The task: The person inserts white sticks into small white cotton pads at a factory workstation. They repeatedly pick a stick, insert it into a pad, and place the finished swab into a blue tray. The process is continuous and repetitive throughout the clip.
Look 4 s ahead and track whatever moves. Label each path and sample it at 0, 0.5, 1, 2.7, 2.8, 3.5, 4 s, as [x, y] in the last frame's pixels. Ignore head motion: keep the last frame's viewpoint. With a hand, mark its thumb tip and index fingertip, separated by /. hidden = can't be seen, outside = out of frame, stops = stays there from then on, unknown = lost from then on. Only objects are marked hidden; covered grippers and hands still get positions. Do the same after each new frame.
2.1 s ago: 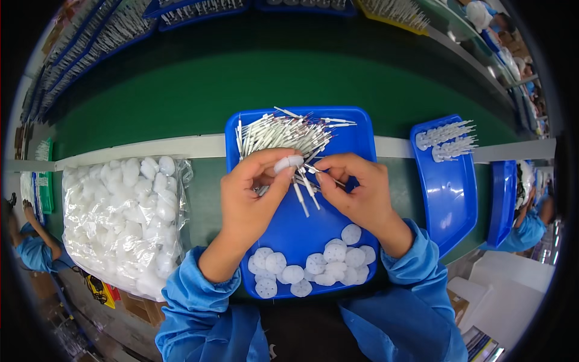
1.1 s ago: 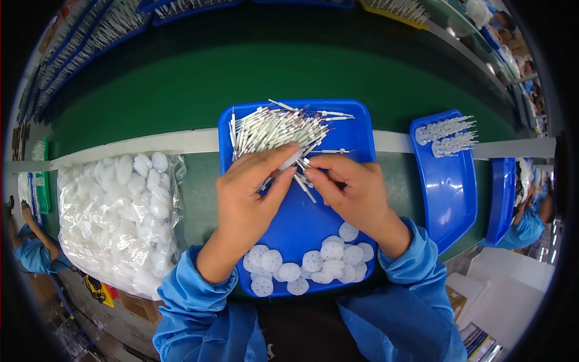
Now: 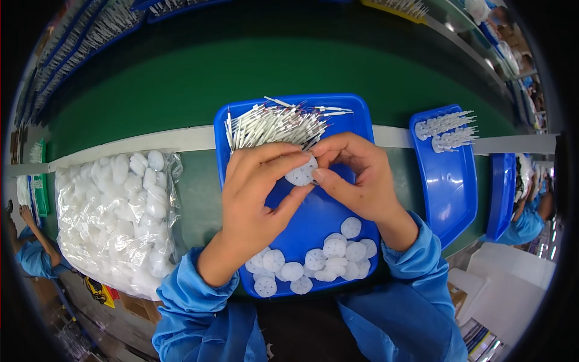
white perforated plastic disc: [301, 169] [305, 174] [287, 167] [277, 151] [278, 156] [290, 162] [289, 166]
white stick with wire tip: hidden hidden [328, 148] [321, 166] [318, 172] [303, 159] [321, 170]
left hand: [303, 185]/[306, 157] [303, 187]/[306, 163] [294, 179]/[291, 147] [273, 161]/[280, 136] [274, 163]/[281, 140] [289, 176]/[292, 149] [296, 179]/[290, 146]
right hand: [311, 178]/[311, 151] [314, 184]/[314, 158] [319, 170]/[332, 167] [313, 171]/[312, 158] [311, 175]/[309, 161] [308, 166]/[313, 160] [307, 171]/[308, 156]

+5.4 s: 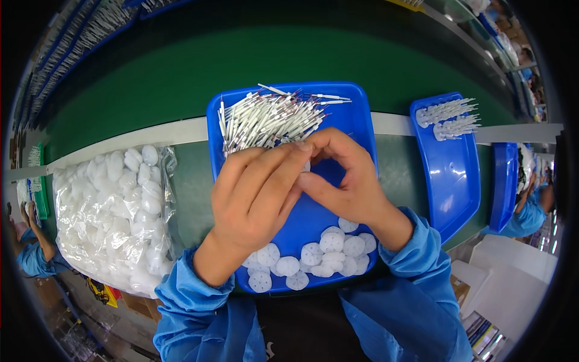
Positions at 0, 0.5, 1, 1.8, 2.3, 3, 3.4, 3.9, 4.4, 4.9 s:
white perforated plastic disc: [305, 164] [302, 173] [260, 161] [276, 147] [277, 147] [284, 151] [285, 148] [290, 160] [297, 161] [299, 165]
white stick with wire tip: hidden hidden [317, 136] [314, 164] [311, 157] [300, 153] [299, 148] hidden hidden hidden
left hand: [291, 176]/[303, 147] [298, 181]/[305, 150] [242, 153]/[263, 136] [265, 163]/[271, 130] [274, 161]/[280, 131] [277, 165]/[281, 143] [284, 167]/[281, 139] [292, 177]/[287, 149] [296, 182]/[293, 146] [296, 179]/[300, 151]
right hand: [295, 179]/[300, 156] [304, 167]/[306, 155] [336, 145]/[324, 131] [313, 170]/[310, 157] [308, 166]/[309, 152] [310, 160]/[312, 151] [305, 160]/[308, 146] [307, 165]/[303, 138] [315, 166]/[310, 144] [310, 168]/[311, 150]

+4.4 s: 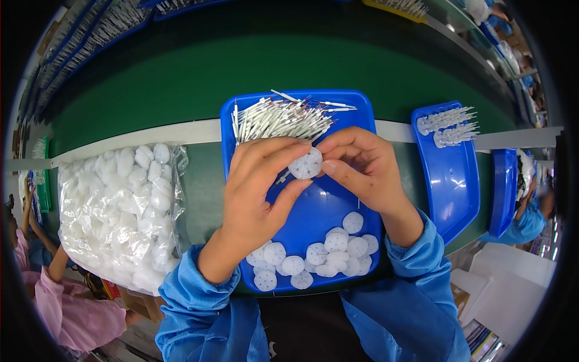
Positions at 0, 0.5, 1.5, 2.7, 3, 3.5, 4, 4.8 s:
white perforated plastic disc: [306, 163] [308, 166] [308, 188] [318, 199] [314, 202] [427, 152] [431, 144] [431, 144]
thin pale stick: hidden hidden hidden hidden hidden [355, 190] [355, 190] [361, 149]
left hand: [304, 183]/[304, 148] [304, 180]/[311, 153] [308, 197]/[323, 176] [303, 202]/[307, 194] [297, 219]/[302, 209] [279, 212]/[286, 202] [281, 215]/[286, 206] [276, 199]/[277, 192]
right hand: [323, 168]/[319, 147] [318, 170]/[319, 153] [321, 190]/[324, 176] [336, 201]/[336, 189] [330, 209]/[330, 198] [432, 163]/[439, 157] [428, 167]/[430, 164] [355, 178]/[352, 176]

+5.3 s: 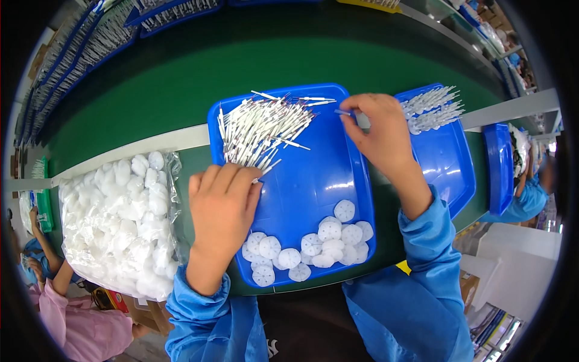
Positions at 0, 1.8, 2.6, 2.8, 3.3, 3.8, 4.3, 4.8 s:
white perforated plastic disc: hidden hidden hidden [276, 183] [272, 146] [271, 145] [278, 154] [289, 158]
white stick with wire tip: hidden [312, 176] [327, 182] [321, 159] [308, 157] [299, 152] [289, 148] hidden
left hand: [255, 185]/[254, 177] [316, 245]/[321, 231] [291, 223]/[307, 209] [270, 183]/[291, 164] [274, 156]/[272, 127] [271, 156]/[276, 127] [275, 167]/[279, 137] [283, 167]/[279, 165]
right hand: [348, 123]/[347, 110] [327, 178]/[321, 158] [330, 183]/[327, 177] [322, 168]/[318, 155] [305, 161]/[301, 148] [297, 160]/[301, 150] [297, 158]/[297, 146] [298, 163]/[294, 138]

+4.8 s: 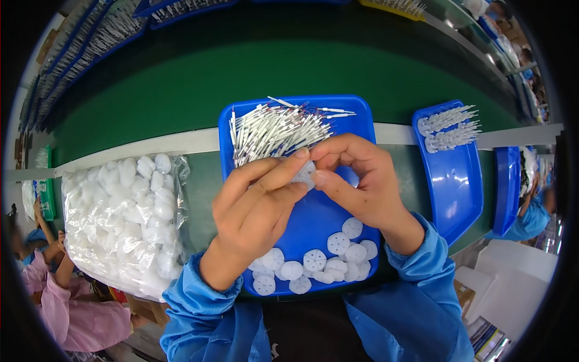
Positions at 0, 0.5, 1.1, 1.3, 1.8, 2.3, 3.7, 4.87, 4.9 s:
white perforated plastic disc: [304, 175] [308, 176] [247, 158] [267, 167] [269, 165] [283, 174] [304, 191] [274, 172] [275, 171]
white stick with wire tip: hidden hidden [272, 187] [289, 197] [295, 191] hidden hidden [290, 207] [292, 206]
white stick with wire tip: hidden hidden hidden [322, 189] [305, 178] [298, 172] hidden [302, 196] [303, 196]
left hand: [297, 183]/[294, 182] [297, 186]/[298, 189] [251, 166]/[237, 147] [268, 173]/[262, 152] [272, 175]/[269, 149] [278, 183]/[283, 160] [300, 201]/[306, 177] [274, 181]/[276, 156] [275, 181]/[277, 156]
right hand: [313, 180]/[311, 154] [317, 182]/[311, 161] [300, 211]/[296, 206] [318, 191]/[316, 185] [308, 184]/[301, 174] [301, 178]/[306, 171] [315, 193]/[316, 176] [315, 191]/[303, 178] [314, 191]/[303, 178]

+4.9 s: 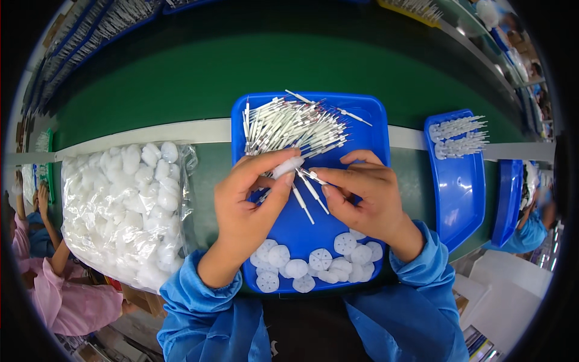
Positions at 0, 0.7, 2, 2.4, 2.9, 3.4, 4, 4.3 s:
white perforated plastic disc: [288, 167] [301, 177] [313, 200] [287, 182] [293, 168] [301, 167] [306, 177] [304, 188]
white stick with wire tip: [303, 204] hidden hidden [279, 218] [298, 208] hidden hidden hidden
white stick with wire tip: [314, 194] hidden hidden [293, 217] [305, 203] hidden hidden hidden
white stick with wire tip: [321, 181] [314, 172] hidden [300, 211] [316, 195] hidden hidden hidden
white stick with wire tip: [356, 118] [356, 118] [356, 118] [363, 121] [328, 184] [327, 180] [324, 174] hidden
left hand: [287, 177]/[292, 152] [301, 188]/[301, 163] [315, 214]/[320, 185] [283, 178]/[294, 158] [287, 178]/[296, 153] [295, 181]/[305, 153] [309, 197]/[308, 161] [312, 204]/[310, 167]
right hand: [326, 190]/[316, 176] [319, 180]/[324, 176] [342, 186]/[343, 175] [364, 125]/[366, 122] [333, 190]/[328, 179] [326, 186]/[328, 176] [325, 185]/[330, 173] [326, 191]/[327, 168]

